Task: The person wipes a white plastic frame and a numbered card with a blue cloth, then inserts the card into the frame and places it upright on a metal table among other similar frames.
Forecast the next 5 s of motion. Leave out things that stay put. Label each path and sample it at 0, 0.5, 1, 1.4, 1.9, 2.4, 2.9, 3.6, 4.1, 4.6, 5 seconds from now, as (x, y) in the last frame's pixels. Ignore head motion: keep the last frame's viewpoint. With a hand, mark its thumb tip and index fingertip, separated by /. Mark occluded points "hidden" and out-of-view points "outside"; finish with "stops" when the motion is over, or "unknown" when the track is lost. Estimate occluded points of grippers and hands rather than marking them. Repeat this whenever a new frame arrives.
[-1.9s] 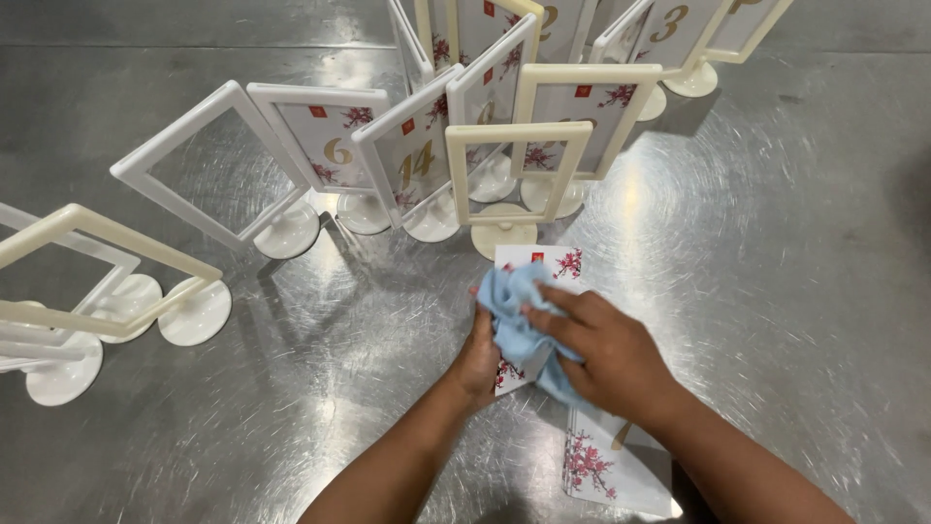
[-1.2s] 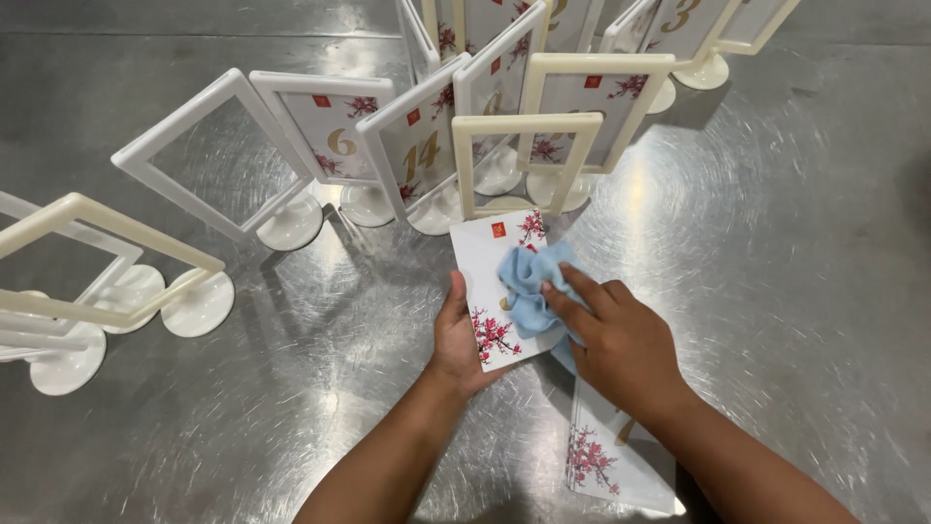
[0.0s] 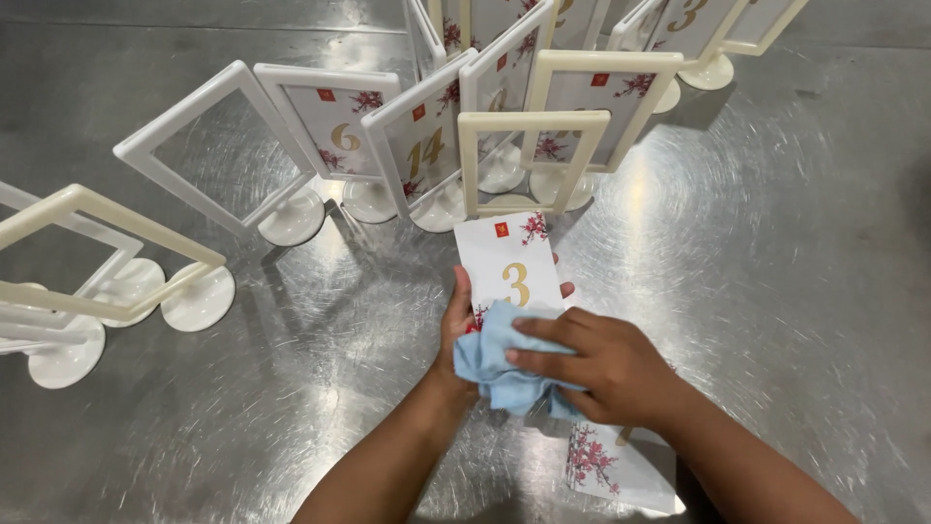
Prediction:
blue cloth: (509, 361) (513, 336) (572, 270) (666, 289) stops
floral number 3 card: (514, 285) (520, 287) (534, 305) (533, 307) (597, 265) (581, 273) (626, 270) (682, 284) (682, 284) (673, 289) (685, 244)
cream plastic frame stand: (527, 164) (527, 164) (527, 164) (527, 164) (527, 164) (527, 164) (527, 164) (527, 164) (556, 254) (520, 247) (499, 244)
left hand: (451, 265)/(543, 266) (457, 273)/(534, 274) (490, 278)/(553, 283) (478, 268)/(564, 272) (525, 296)/(535, 303) (527, 296)/(527, 311) (497, 274)/(516, 283) (470, 244)/(447, 198) (494, 263)/(501, 256) (465, 262)/(463, 265) (450, 258)/(447, 264)
right hand: (551, 368)/(512, 346) (554, 350)/(515, 320) (597, 300)/(571, 259) (610, 267)/(610, 234) (640, 249)/(633, 248) (626, 256)/(618, 252) (668, 250)/(664, 241) (568, 237)/(584, 168) (567, 262)/(569, 256) (650, 275)/(681, 220) (712, 225)/(723, 192)

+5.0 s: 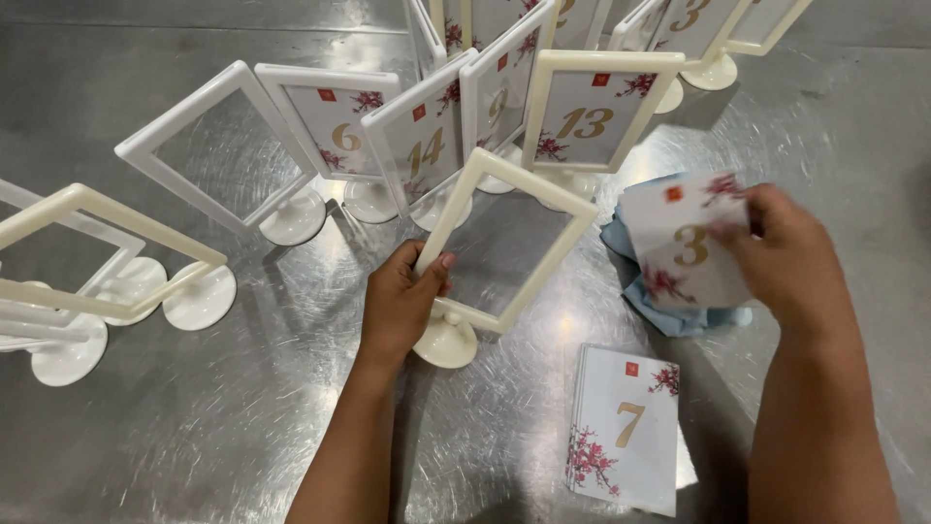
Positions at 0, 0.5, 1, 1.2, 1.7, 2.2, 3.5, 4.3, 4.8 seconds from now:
floral number 3 card: (689, 245) (716, 189) (703, 188) (686, 194) (647, 211) (623, 221) (561, 248) (527, 293) (530, 286)
cream plastic frame stand: (502, 243) (513, 271) (527, 286) (527, 286) (529, 287) (527, 285) (559, 255) (527, 288) (530, 282)
left hand: (452, 258)/(450, 263) (465, 281)/(465, 282) (477, 292)/(476, 294) (476, 293)/(475, 294) (480, 293)/(479, 293) (477, 293)/(476, 294) (502, 276)/(505, 275) (488, 308)/(490, 288) (473, 305)/(475, 274)
right hand: (717, 226)/(729, 193) (749, 194)/(767, 170) (734, 200)/(750, 182) (723, 202)/(737, 180) (684, 217)/(696, 190) (690, 215)/(719, 176) (593, 266)/(594, 237) (553, 307)/(549, 296) (570, 304)/(567, 283)

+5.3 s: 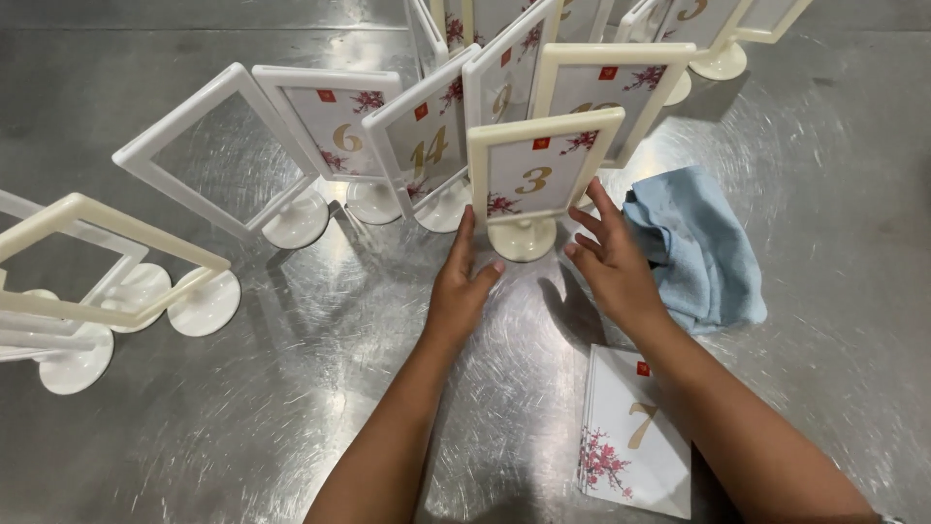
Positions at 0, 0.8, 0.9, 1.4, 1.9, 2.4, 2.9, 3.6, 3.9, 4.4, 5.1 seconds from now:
blue cloth: (695, 247) (695, 247) (695, 247) (695, 247) (645, 252) (628, 255) (565, 277) (512, 322) (510, 335) (505, 353) (547, 299)
clear plastic sheet: hidden (636, 421) (634, 389) (586, 316) (539, 321) (536, 310) (538, 320) (521, 313) (515, 309) (499, 294) (504, 303)
left hand: (501, 263)/(466, 208) (596, 377)/(593, 334) (597, 357)/(591, 326) (511, 278)/(591, 270) (495, 272)/(564, 257) (486, 270)/(548, 247) (505, 283)/(564, 270) (461, 267)/(545, 246) (469, 264)/(538, 242) (451, 260)/(512, 232) (451, 256)/(523, 229)
right hand: (568, 249)/(595, 181) (625, 373)/(619, 329) (627, 342)/(628, 326) (615, 266)/(624, 232) (676, 261)/(673, 222) (654, 263)/(670, 204) (589, 308)/(555, 268) (554, 335)/(523, 317) (548, 350)/(514, 335) (550, 368)/(512, 350) (583, 320)/(553, 297)

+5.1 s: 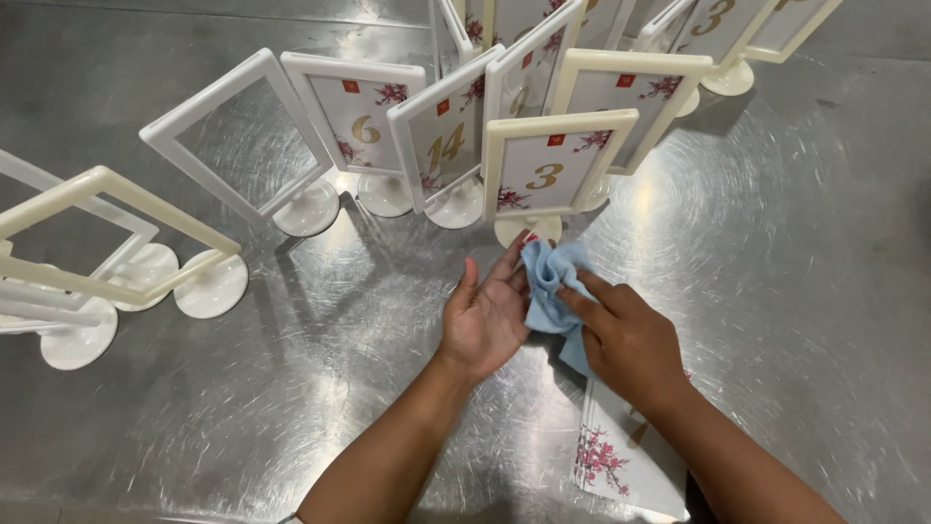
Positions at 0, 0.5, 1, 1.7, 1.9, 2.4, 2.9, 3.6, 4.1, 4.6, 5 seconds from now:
blue cloth: (559, 298) (574, 296) (586, 280) (541, 307) (589, 276) (568, 287) (540, 308) (663, 230) (676, 252) (676, 252) (656, 244)
clear plastic sheet: (509, 303) (525, 306) (540, 317) (528, 317) (540, 316) (528, 309) (509, 301) (511, 292) (554, 255) (528, 304) (516, 302)
left hand: (459, 254)/(530, 232) (484, 262)/(551, 248) (498, 276)/(567, 268) (490, 282)/(554, 278) (496, 278)/(564, 270) (486, 269)/(551, 257) (460, 258)/(525, 238) (471, 255)/(522, 232) (529, 279)/(526, 247) (485, 271)/(516, 240) (482, 270)/(527, 237)
right hand: (585, 324)/(557, 300) (596, 319)/(570, 285) (608, 311)/(581, 268) (579, 326)/(546, 302) (609, 308)/(588, 264) (589, 315)/(561, 283) (561, 333)/(533, 314) (638, 270)/(644, 226) (591, 303)/(591, 259) (579, 309)/(567, 273) (655, 276)/(655, 232)

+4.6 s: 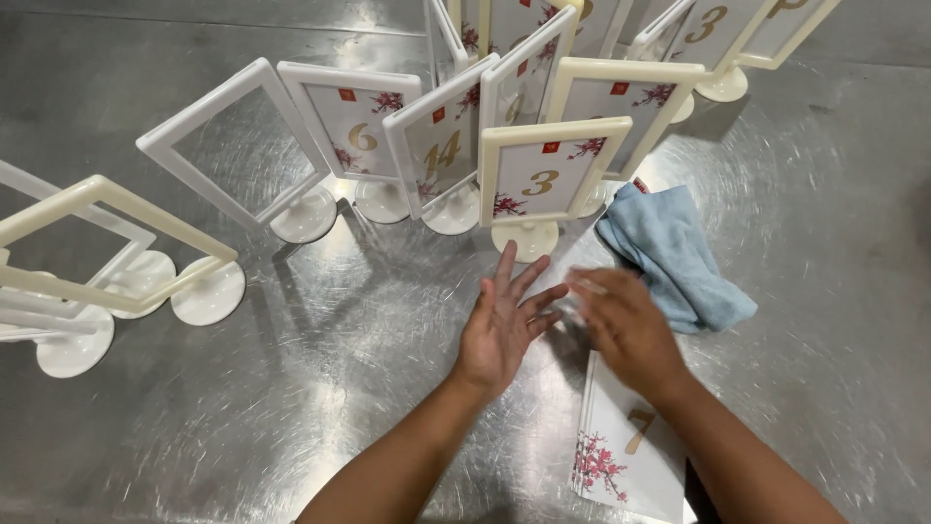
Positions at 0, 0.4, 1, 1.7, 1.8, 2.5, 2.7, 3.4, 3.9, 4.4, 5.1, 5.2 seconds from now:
blue cloth: (671, 256) (651, 248) (503, 343) (558, 299) (562, 296) (544, 316) (596, 288) (531, 333) (521, 333) (511, 357) (556, 304) (530, 329)
clear plastic sheet: (524, 309) (512, 306) (521, 303) (521, 314) (525, 309) (537, 318) (540, 321) (534, 310) (529, 302) (521, 298) (510, 306) (508, 305)
left hand: (480, 276)/(512, 244) (477, 275)/(522, 241) (464, 273)/(528, 242) (483, 277)/(543, 257) (483, 277)/(549, 256) (501, 293)/(557, 280) (506, 295)/(561, 279) (493, 280)/(558, 268) (465, 271)/(546, 254) (460, 266)/(528, 241) stops
right hand: (575, 313)/(563, 278) (650, 280)/(650, 236) (546, 360)/(513, 328) (568, 325)/(564, 287) (572, 328)/(564, 282) (562, 325)/(539, 309) (612, 306)/(593, 263) (559, 345)/(523, 324) (548, 351)/(516, 329) (539, 361)/(508, 348) (581, 325)/(556, 295) (558, 339)/(527, 321)

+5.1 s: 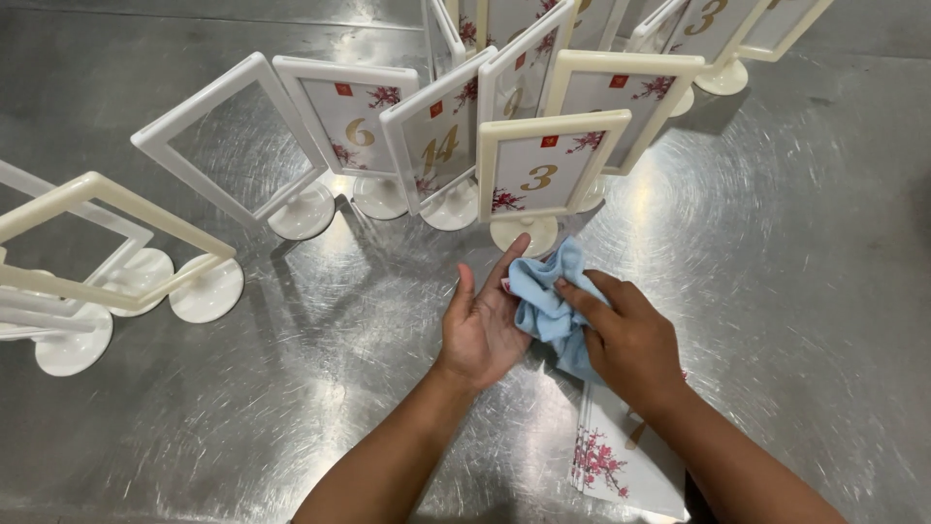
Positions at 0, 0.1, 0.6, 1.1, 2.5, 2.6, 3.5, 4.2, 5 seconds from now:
blue cloth: (556, 301) (530, 327) (545, 315) (560, 304) (583, 291) (636, 259) (691, 261) stops
floral number 3 card: (540, 176) (540, 176) (540, 176) (540, 176) (540, 176) (540, 176) (540, 176) (540, 176) (545, 234)
cream plastic frame stand: (541, 169) (541, 169) (541, 169) (541, 169) (541, 169) (541, 169) (541, 169) (541, 169) (547, 230)
clear plastic sheet: (509, 303) (508, 302) (526, 311) (530, 316) (505, 303) (508, 303) (622, 296) hidden hidden
left hand: (453, 264)/(525, 238) (456, 263)/(528, 238) (485, 276)/(562, 274) (494, 280)/(567, 282) (457, 260)/(514, 232) (469, 262)/(518, 231) (577, 333)/(579, 350) (524, 288)/(533, 288) (482, 256)/(490, 234)
right hand: (581, 323)/(555, 292) (558, 337)/(527, 318) (571, 327)/(542, 299) (588, 320)/(557, 287) (611, 306)/(584, 268) (658, 283)/(642, 234) (674, 269)/(708, 207) (727, 272)/(782, 216) (580, 263)/(583, 227)

